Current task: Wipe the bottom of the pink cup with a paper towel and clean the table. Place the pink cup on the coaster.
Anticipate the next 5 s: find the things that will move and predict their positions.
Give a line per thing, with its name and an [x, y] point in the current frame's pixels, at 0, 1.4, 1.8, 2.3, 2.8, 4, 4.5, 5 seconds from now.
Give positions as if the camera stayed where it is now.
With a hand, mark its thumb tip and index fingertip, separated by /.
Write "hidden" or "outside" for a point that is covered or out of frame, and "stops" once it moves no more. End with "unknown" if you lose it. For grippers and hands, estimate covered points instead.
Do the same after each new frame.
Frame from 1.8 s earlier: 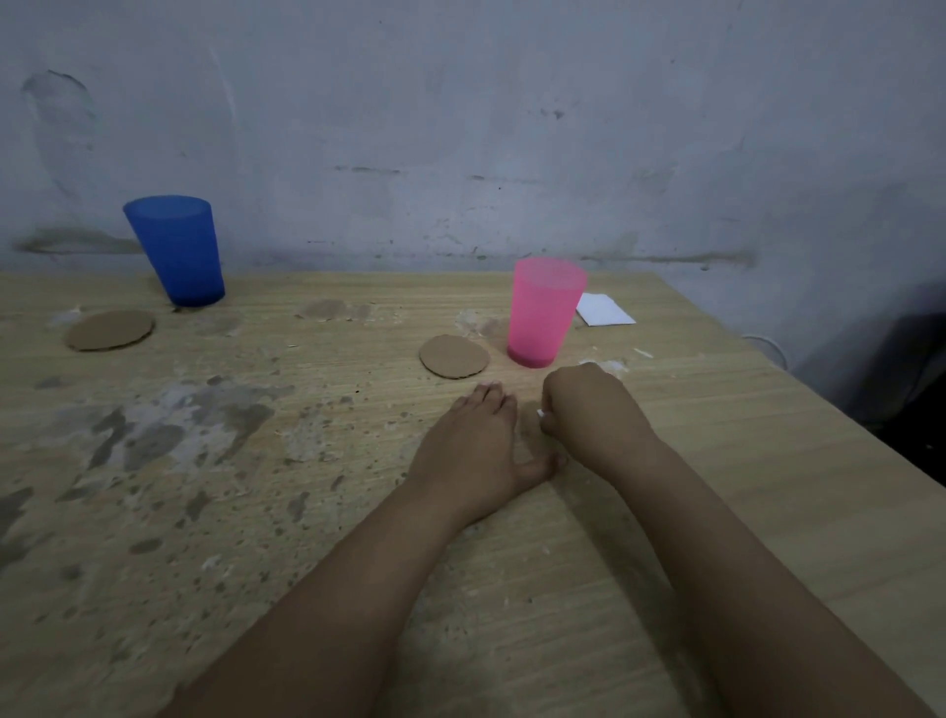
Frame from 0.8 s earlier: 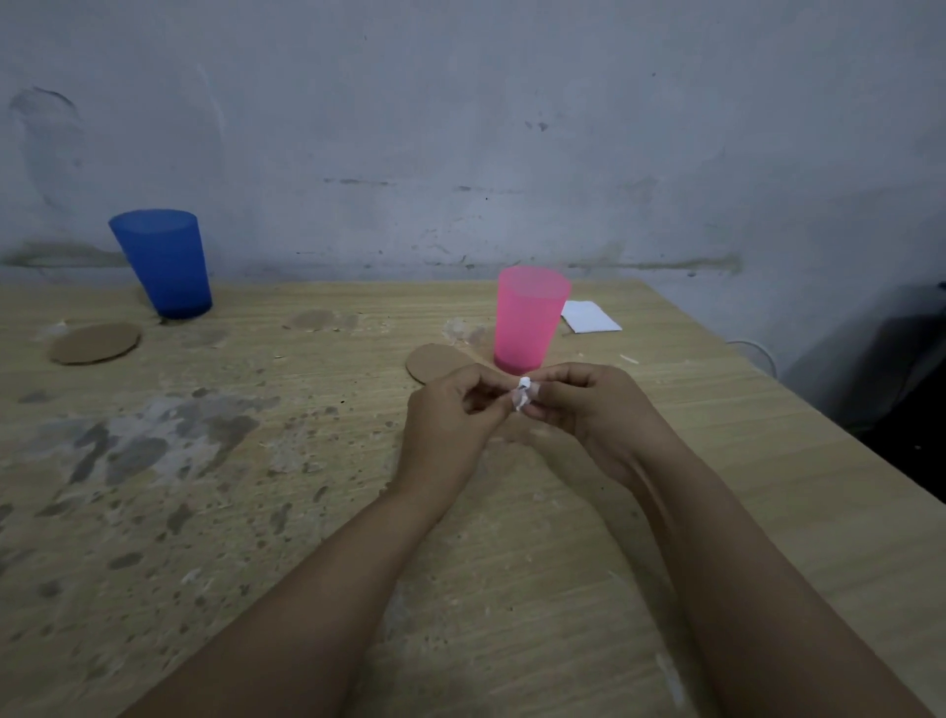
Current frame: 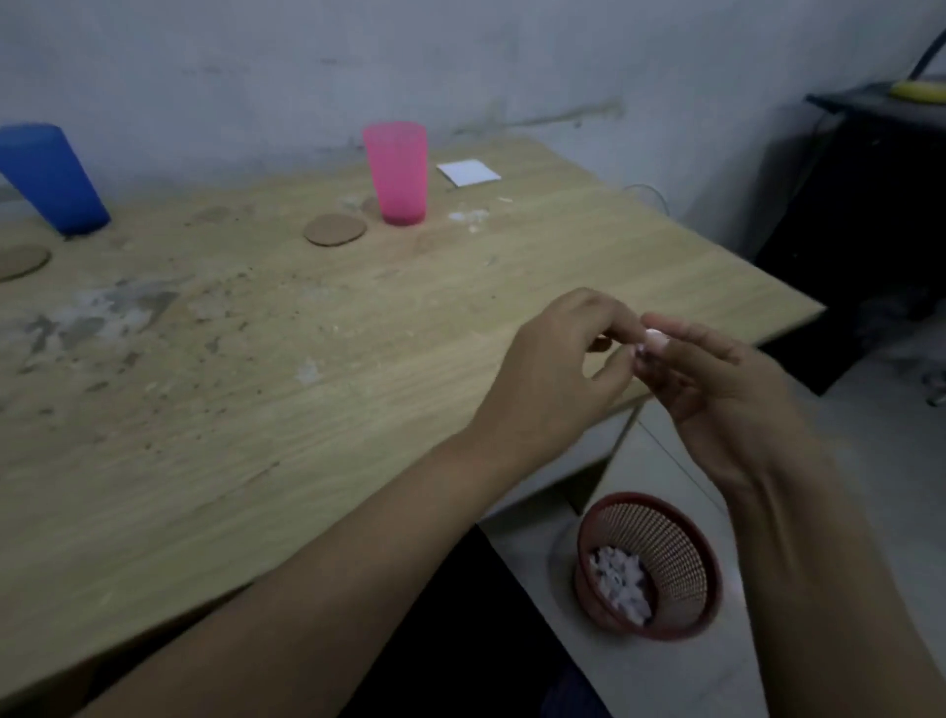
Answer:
pink plastic cup: [398, 173] [398, 173] [398, 173] [398, 173] [398, 173] [400, 168] [399, 167] [380, 162]
left hand: [621, 347]/[639, 341] [655, 536]/[655, 526] [708, 520]/[717, 480] [576, 311]/[578, 259] [334, 231]/[330, 201] [352, 235]/[294, 187] [345, 247]/[273, 181] [344, 241]/[260, 176]
right hand: [661, 339]/[646, 317] [665, 535]/[669, 530] [710, 504]/[702, 475] [596, 311]/[587, 286] [407, 216]/[423, 179] [379, 208]/[426, 161] [373, 204]/[423, 162] [359, 194]/[397, 164]

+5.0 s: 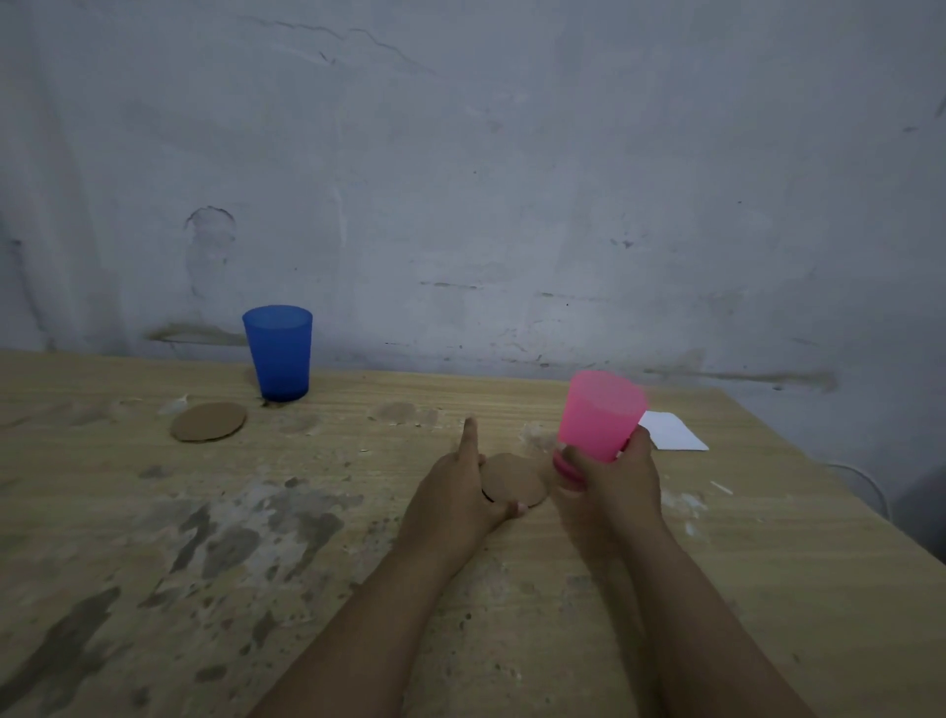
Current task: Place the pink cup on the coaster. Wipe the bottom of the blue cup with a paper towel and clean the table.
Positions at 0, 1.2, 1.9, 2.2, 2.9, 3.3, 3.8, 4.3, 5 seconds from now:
pink plastic cup: [597, 423] [529, 355] [495, 378] stops
round cardboard coaster: [513, 481] [485, 423] stops
left hand: [531, 501]/[466, 404] [478, 437]/[438, 368] [469, 435]/[442, 392] [469, 435]/[442, 391] [578, 459]/[588, 443] [638, 434]/[652, 428] [632, 433]/[651, 418] [643, 430]/[661, 411] [644, 397]/[644, 402]
right hand: [564, 451]/[611, 426] [505, 372]/[539, 350] [478, 407]/[501, 369] [472, 410]/[501, 376] [649, 433]/[649, 425] [659, 434]/[662, 423] [668, 441]/[658, 446] [687, 426]/[675, 433] [690, 415]/[680, 410]

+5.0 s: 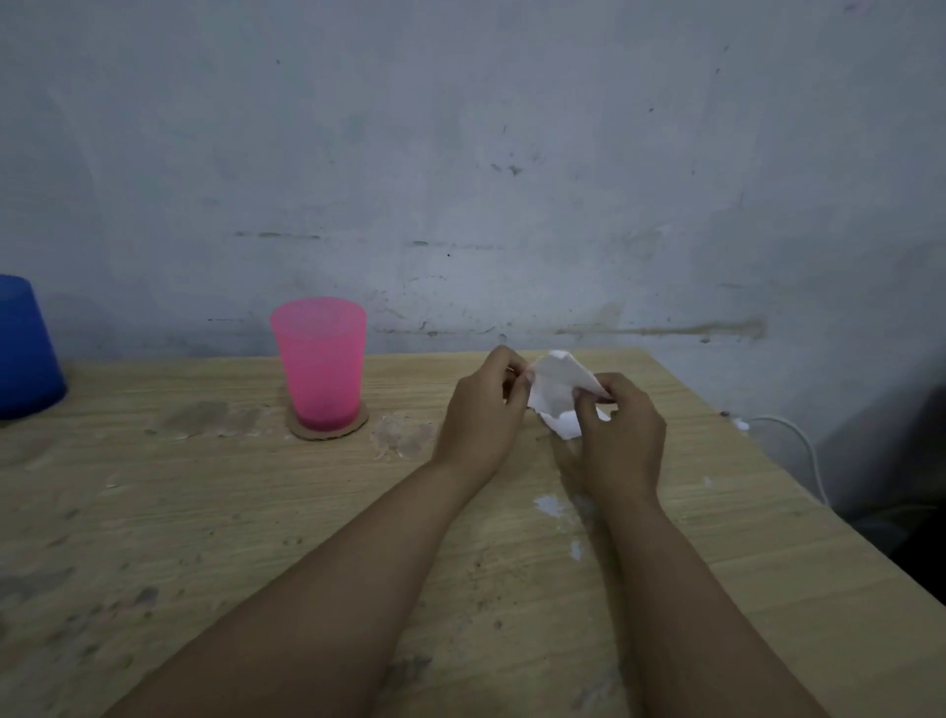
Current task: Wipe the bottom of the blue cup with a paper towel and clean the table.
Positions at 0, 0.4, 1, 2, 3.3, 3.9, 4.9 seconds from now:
white paper towel sheet: [563, 391] [545, 376] [27, 364] [60, 334] outside [37, 319] [35, 327]
blue plastic cup: [21, 348] [21, 348] [21, 348] [18, 342] outside outside outside
left hand: [528, 371]/[529, 379] [503, 359]/[510, 366] outside [16, 356]/outside outside outside outside
right hand: [587, 391]/[575, 385] [564, 353]/[553, 341] [104, 352]/[48, 335] [98, 337]/[85, 327] [30, 363]/[9, 347] [73, 313]/[33, 320] [74, 312]/[33, 324]

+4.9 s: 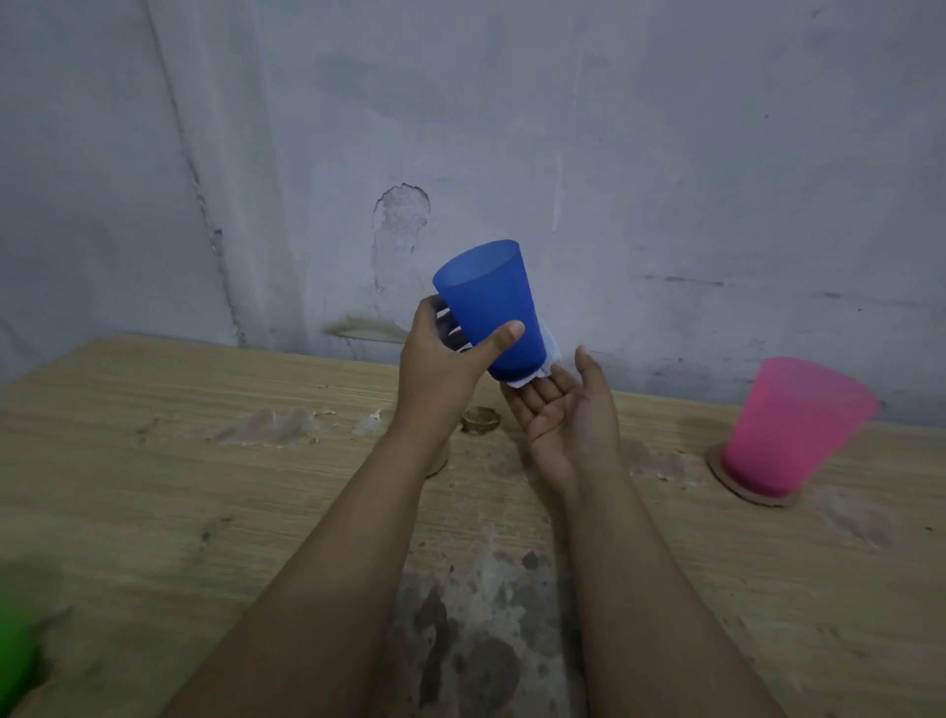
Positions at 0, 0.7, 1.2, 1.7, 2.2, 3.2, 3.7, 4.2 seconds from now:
white paper towel sheet: [542, 360] [531, 359] [511, 365] [535, 363] [538, 369] [519, 375] [523, 376] [491, 397]
blue plastic cup: [494, 311] [448, 315] [409, 349] stops
left hand: [516, 322]/[469, 292] [472, 326]/[421, 289] [430, 361]/[389, 322] [484, 339]/[487, 302] [510, 350]/[513, 343] [495, 377]/[506, 354] [454, 431]/[460, 417] [466, 432]/[466, 410]
right hand: [569, 349]/[529, 354] [561, 348]/[541, 346] [521, 377]/[517, 370] [547, 376]/[544, 373] [551, 371]/[539, 357] [515, 372]/[515, 363] [525, 380]/[513, 376] [503, 410]/[478, 395]

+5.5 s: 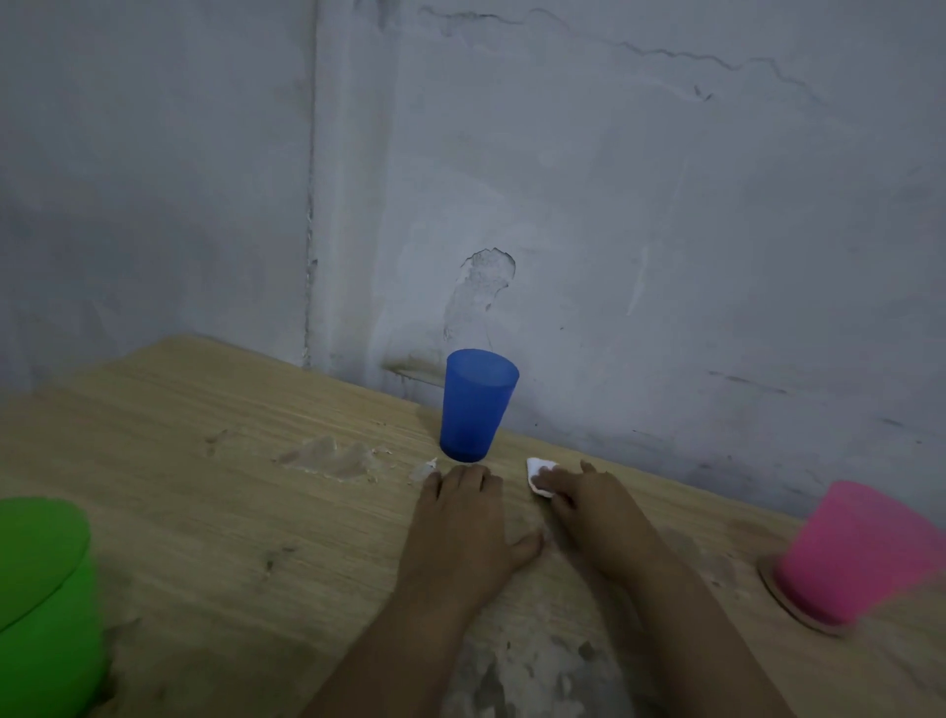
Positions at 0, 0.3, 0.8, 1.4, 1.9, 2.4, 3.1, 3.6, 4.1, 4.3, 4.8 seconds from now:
white paper towel sheet: [542, 475] [538, 483] [545, 470] [534, 493] [552, 490] [516, 493] [539, 484] [555, 478] [549, 484] [537, 465] [537, 479]
left hand: [542, 520]/[502, 468] [542, 521]/[507, 465] [543, 521]/[506, 463] [545, 521]/[506, 466] [544, 521]/[503, 460] [547, 513]/[524, 470] [550, 523]/[504, 463] [524, 484]/[532, 439] [523, 474]/[529, 456] [510, 461]/[515, 449] [506, 464]/[524, 456]
right hand: [547, 490]/[525, 469] [551, 494]/[525, 477] [542, 488]/[525, 470] [548, 491]/[535, 516] [560, 489]/[556, 495] [529, 494]/[508, 492] [545, 484]/[561, 511] [586, 483]/[566, 481] [555, 458]/[544, 456] [556, 473]/[538, 457] [552, 477]/[543, 473]

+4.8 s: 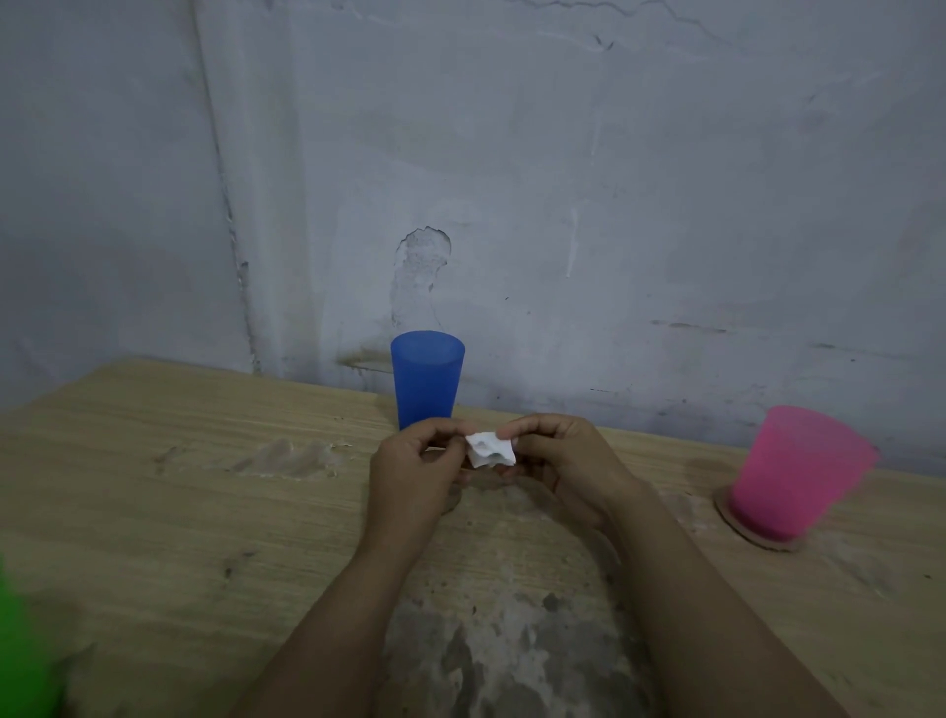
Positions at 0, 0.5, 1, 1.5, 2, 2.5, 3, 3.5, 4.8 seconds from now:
white paper towel sheet: [491, 449] [489, 446] [494, 437] [500, 450] [497, 462] [489, 445] [469, 438] [468, 442] [486, 471]
left hand: [459, 439]/[474, 428] [478, 442]/[473, 424] [479, 439]/[467, 412] [516, 488]/[473, 434] [511, 490]/[448, 421] [512, 492]/[454, 427] [514, 489]/[458, 426] [512, 489]/[459, 429] [511, 487]/[467, 419]
right hand: [508, 444]/[496, 442] [491, 455]/[483, 433] [499, 442]/[491, 430] [506, 488]/[491, 448] [505, 484]/[486, 457] [493, 452]/[483, 446] [486, 440]/[478, 440] [486, 444]/[475, 447] [494, 468]/[481, 464]

